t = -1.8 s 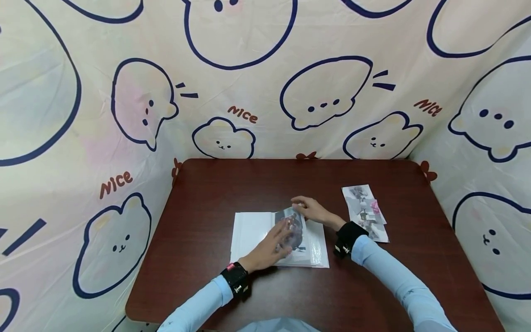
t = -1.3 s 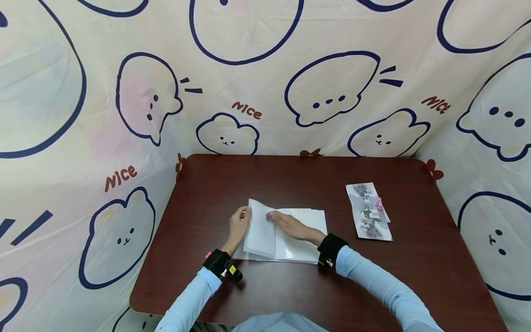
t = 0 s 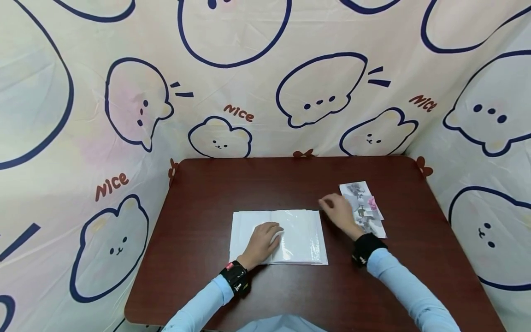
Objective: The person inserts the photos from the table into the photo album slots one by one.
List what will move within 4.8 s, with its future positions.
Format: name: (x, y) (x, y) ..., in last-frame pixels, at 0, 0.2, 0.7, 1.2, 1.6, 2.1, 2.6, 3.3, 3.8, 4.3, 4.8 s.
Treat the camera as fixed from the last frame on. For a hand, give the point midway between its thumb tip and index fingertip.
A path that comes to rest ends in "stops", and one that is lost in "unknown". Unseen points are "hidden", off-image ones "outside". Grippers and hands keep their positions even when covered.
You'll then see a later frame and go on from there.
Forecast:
gray and pink photo: (368, 217) (368, 217) (364, 217) (364, 217) (362, 214) (323, 203) (284, 212) (289, 186) (284, 185) (284, 189) (289, 189)
left hand: (290, 233) (291, 235) (291, 235) (292, 236) (292, 235) (297, 220) (285, 216) (296, 223) (300, 225) stops
right hand: (329, 202) (357, 202) (378, 213) (379, 208) (380, 205) (342, 196) (303, 205) (309, 188) (305, 189) (304, 194) (309, 195)

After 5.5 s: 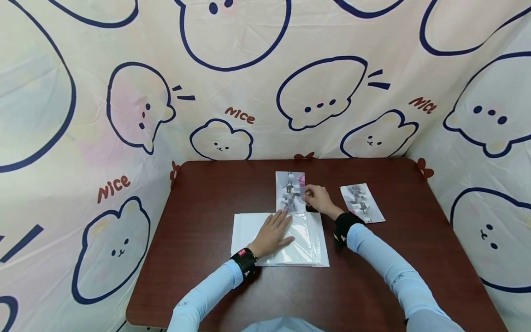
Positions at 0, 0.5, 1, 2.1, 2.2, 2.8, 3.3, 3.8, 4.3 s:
gray and pink photo: (290, 194) (293, 195) (290, 202) (292, 224) (293, 225) (294, 232) (284, 228) hidden hidden
left hand: (301, 227) (300, 227) (302, 230) (305, 250) (305, 249) (306, 247) (277, 218) (249, 222) (269, 222)
right hand: (311, 197) (312, 196) (310, 201) (303, 202) (302, 205) (306, 213) (295, 201) (278, 247) (315, 207)

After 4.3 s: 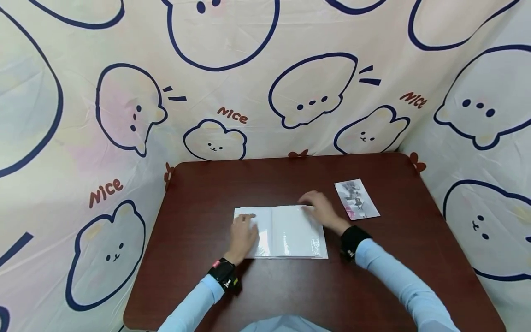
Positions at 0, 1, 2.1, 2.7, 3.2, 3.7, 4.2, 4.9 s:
gray and pink photo: (357, 199) (357, 200) (316, 186) (295, 178) (287, 183) (293, 189) (292, 190) (291, 197)
left hand: (265, 221) (306, 234) (300, 222) (300, 222) (301, 223) (301, 223) (299, 222) (304, 235)
right hand: (310, 205) (373, 198) (334, 181) (314, 180) (305, 186) (313, 192) (310, 188) (307, 183)

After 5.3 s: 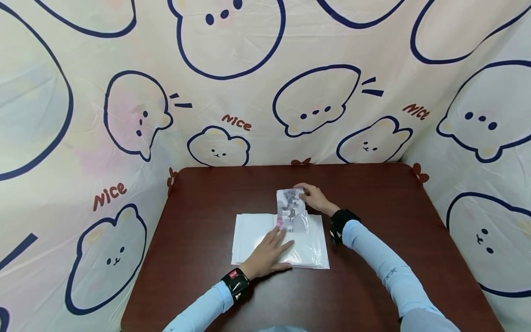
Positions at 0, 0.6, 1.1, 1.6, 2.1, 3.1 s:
white photo album: (280, 241) (280, 241) (280, 241) (280, 241) (280, 240) (297, 240)
gray and pink photo: (292, 211) (292, 229) (292, 236) stops
left hand: (301, 253) (299, 252) (299, 252) (280, 242) (251, 231) (298, 217)
right hand: (305, 192) (305, 211) (306, 218) (310, 218) stops

